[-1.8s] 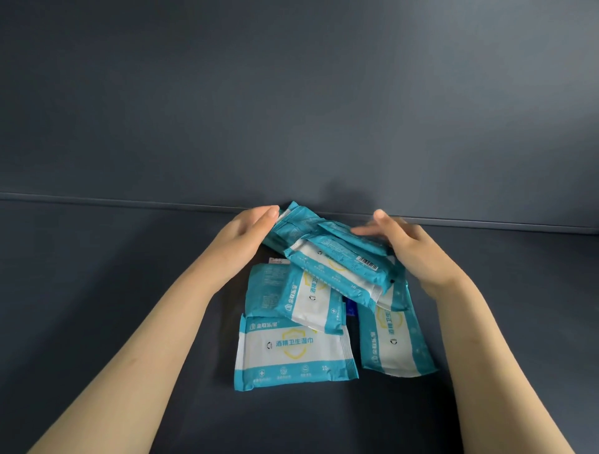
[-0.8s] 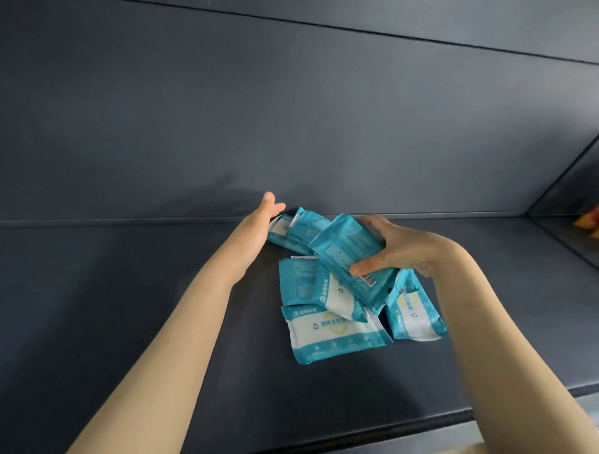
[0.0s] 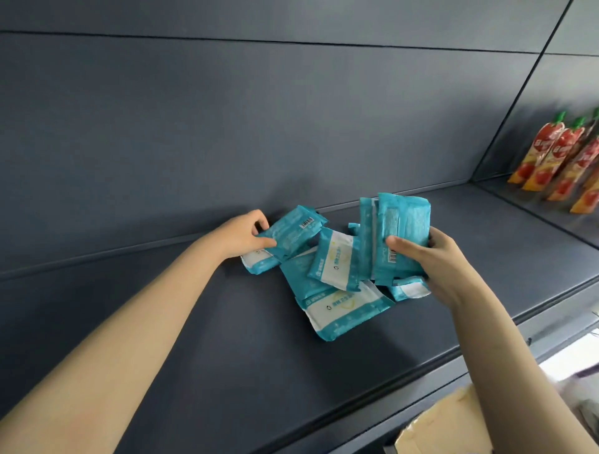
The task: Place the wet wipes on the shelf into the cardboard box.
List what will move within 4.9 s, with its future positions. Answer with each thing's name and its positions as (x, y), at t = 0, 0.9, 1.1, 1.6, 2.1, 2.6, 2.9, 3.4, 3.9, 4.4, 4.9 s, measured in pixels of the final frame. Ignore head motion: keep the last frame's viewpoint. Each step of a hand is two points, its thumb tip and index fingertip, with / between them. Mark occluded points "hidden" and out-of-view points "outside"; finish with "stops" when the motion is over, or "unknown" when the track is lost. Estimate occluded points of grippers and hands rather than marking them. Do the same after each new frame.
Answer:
bunch of teal wet wipe packs: (398, 239) (380, 249) (381, 251) (375, 251) (436, 264) outside outside outside outside outside outside
bunch of teal wet wipe packs: (285, 238) (268, 251) (267, 243) (247, 270) (259, 228) outside outside outside outside outside outside
left hand: (276, 244)/(266, 232) (281, 238)/(269, 240) (272, 226)/(262, 217) (255, 253)/(243, 247) (266, 215)/(259, 194) outside/(563, 347) outside outside outside outside outside
right hand: (389, 241)/(390, 232) (378, 247)/(371, 245) (378, 247)/(372, 244) (373, 244)/(368, 241) (425, 252)/(425, 243) outside outside outside outside outside outside

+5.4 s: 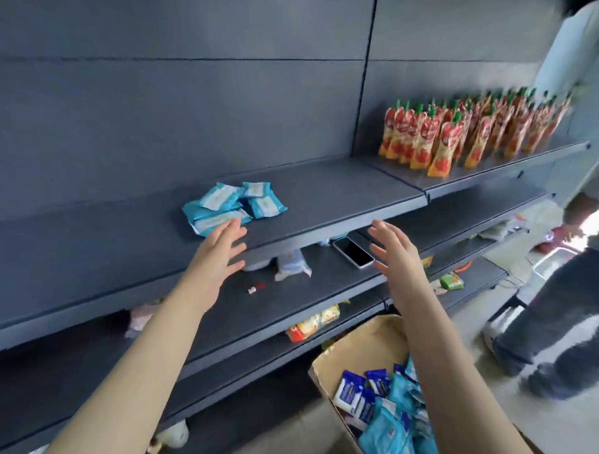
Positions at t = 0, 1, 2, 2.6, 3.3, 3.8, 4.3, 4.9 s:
bunch of teal and blue wet wipe packs: (219, 198) (216, 194) (209, 203) (157, 209) (195, 193) (204, 206) (182, 209) (303, 237)
bunch of teal and white wet wipe packs: (263, 200) (268, 205) (269, 212) (276, 193) (243, 224) (246, 223) (239, 219) (386, 261)
left hand: (236, 217)/(238, 217) (205, 178)/(199, 177) (211, 199)/(207, 189) (156, 201)/(150, 198) (182, 181)/(182, 181) (193, 198)/(190, 191) (163, 193)/(160, 193) (303, 221)/(296, 224)
right hand: (377, 222)/(372, 220) (259, 173)/(263, 183) (269, 194)/(272, 188) (267, 183)/(273, 174) (216, 209)/(238, 210) (221, 212)/(239, 205) (215, 209)/(232, 192) (387, 250)/(381, 257)

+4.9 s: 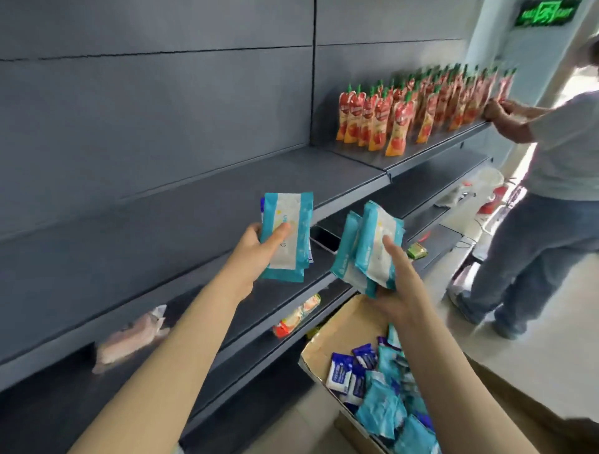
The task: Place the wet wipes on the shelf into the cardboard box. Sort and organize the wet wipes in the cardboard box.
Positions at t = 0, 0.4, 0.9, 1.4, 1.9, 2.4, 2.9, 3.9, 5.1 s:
bunch of teal and blue wet wipe packs: (285, 236) (387, 292) (382, 359) (390, 367) (387, 352) (374, 326) stops
bunch of teal and white wet wipe packs: (372, 248) (502, 329) (489, 423) (449, 388) (445, 372) (445, 372) hidden hidden hidden
teal and white wet wipe pack: hidden hidden hidden hidden (416, 354) (416, 354) (411, 361) (509, 417) (518, 423)
teal and white wet wipe pack: hidden hidden hidden hidden (441, 369) (441, 369) (440, 369) (559, 451) (557, 446)
left hand: (288, 220)/(279, 224) (415, 281)/(400, 280) (404, 338)/(395, 343) (404, 348)/(396, 351) (400, 350)/(393, 340) (402, 349)/(400, 361) (408, 360)/(397, 357) (502, 416)/(497, 408) (422, 354)/(405, 340)
right hand: (376, 238)/(369, 245) (521, 318)/(512, 318) (494, 385)/(498, 395) (449, 362)/(451, 366) (449, 363)/(458, 370) (450, 375)/(442, 379) (445, 383)/(454, 390) outside (452, 373)/(456, 380)

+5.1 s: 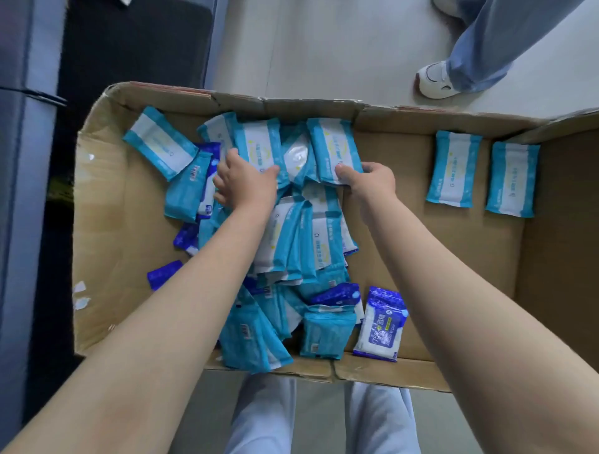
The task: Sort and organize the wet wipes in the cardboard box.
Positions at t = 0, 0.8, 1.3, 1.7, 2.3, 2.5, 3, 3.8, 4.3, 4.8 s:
teal and white wet wipe pack: (260, 150) (428, 168) (450, 165) (461, 168) (461, 168) (461, 168) (461, 168) hidden hidden hidden
teal and white wet wipe pack: (333, 150) (515, 188) (522, 177) (518, 179) (518, 179) (518, 179) (518, 179) (518, 179) hidden hidden
teal and white wet wipe pack: (219, 134) (219, 134) (219, 134) (219, 134) (223, 141) (213, 138) (223, 133) (464, 175) (461, 167) (462, 167)
teal and white wet wipe pack: hidden (322, 155) (322, 155) (322, 155) (329, 156) (330, 155) (341, 155) (546, 193) (526, 176) (528, 173)
left hand: (275, 165)/(236, 155) (409, 174)/(404, 158) (436, 165)/(426, 158) (417, 162)/(410, 148) (247, 160)/(228, 154) (231, 148)/(212, 147) (220, 145)/(206, 132) (453, 177)/(447, 159) (451, 166)/(438, 151) (288, 153)/(273, 139)
right hand: (337, 164)/(349, 166) (515, 199)/(529, 197) (532, 194)/(537, 190) (529, 216)/(536, 215) (341, 167)/(347, 174) (330, 158)/(345, 168) (343, 158)/(355, 151) (554, 204)/(568, 196) (539, 185)/(557, 175) (441, 186)/(446, 177)

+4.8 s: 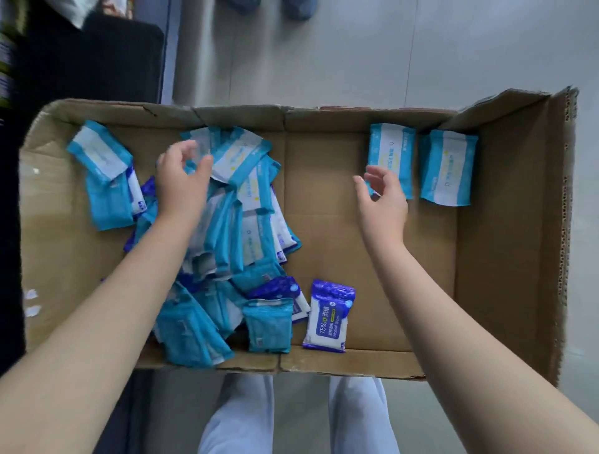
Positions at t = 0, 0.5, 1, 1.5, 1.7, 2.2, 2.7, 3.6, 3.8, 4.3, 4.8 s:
teal and white wet wipe pack: (177, 209) (172, 212) (161, 209) (359, 184) (388, 164) (390, 160) (390, 160) (390, 160) (390, 160) hidden hidden
teal and white wet wipe pack: (254, 187) (251, 187) (282, 169) (441, 186) (451, 172) (451, 167) (451, 167) (451, 167) (451, 167) hidden hidden
teal and white wet wipe pack: (205, 223) (205, 223) (205, 223) (205, 223) (205, 223) (205, 223) (209, 213) (197, 211) (245, 194) (391, 163) (389, 157)
teal and white wet wipe pack: hidden hidden (251, 238) (251, 238) (251, 238) (251, 238) (253, 237) (286, 208) (329, 202) (461, 176) (459, 169)
left hand: (209, 156)/(197, 144) (175, 215)/(169, 210) (153, 207)/(142, 202) (344, 186)/(339, 170) (373, 167)/(366, 154) (341, 166)/(330, 154) (195, 232)/(184, 225) (187, 220)/(175, 218) (228, 211)/(221, 201) (372, 164)/(371, 152) (374, 161)/(364, 158)
right hand: (357, 179)/(364, 171) (253, 198)/(264, 196) (293, 180)/(301, 178) (456, 201)/(462, 199) (469, 188)/(474, 185) (463, 191)/(476, 185) (266, 233)/(269, 232) (305, 196)/(309, 193) (345, 193)/(352, 189) (479, 163)/(483, 155) (473, 160)/(489, 152)

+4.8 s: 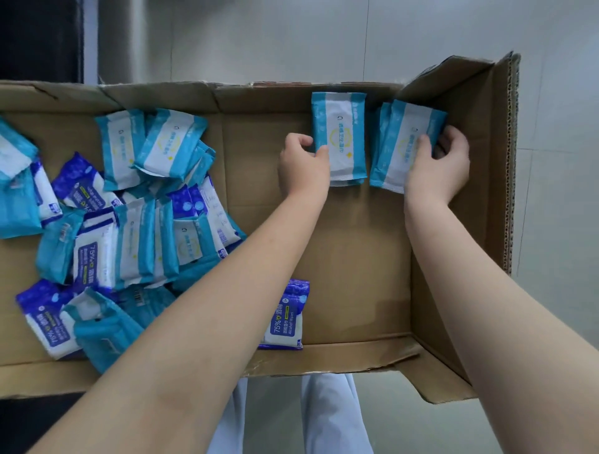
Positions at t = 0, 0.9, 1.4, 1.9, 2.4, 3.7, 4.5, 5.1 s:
teal and white wet wipe pack: (408, 147) (367, 159) (367, 159) hidden hidden hidden hidden hidden
teal and white wet wipe pack: (136, 242) (132, 243) (95, 228) (306, 143) (350, 131) (359, 131) stops
teal and white wet wipe pack: (190, 241) (195, 239) (207, 187) (396, 155) (412, 143) stops
teal and white wet wipe pack: (164, 239) (164, 239) (164, 239) (164, 239) (164, 239) (121, 220) (284, 233) (351, 224)
teal and white wet wipe pack: hidden (198, 267) (198, 267) (198, 267) (198, 267) (196, 269) (383, 245) (395, 225)
left hand: (321, 142)/(310, 139) (136, 241)/(118, 233) (96, 223)/(82, 218) (289, 147)/(282, 137) (342, 138)/(319, 123) (139, 221)/(113, 219) (281, 248)/(260, 225) (330, 232)/(328, 218)
right hand: (424, 136)/(441, 128) (198, 231)/(208, 235) (229, 181)/(227, 179) (422, 147)/(420, 145) (415, 144)/(442, 117) (203, 253)/(211, 257) (385, 249)/(405, 252) (394, 234)/(401, 220)

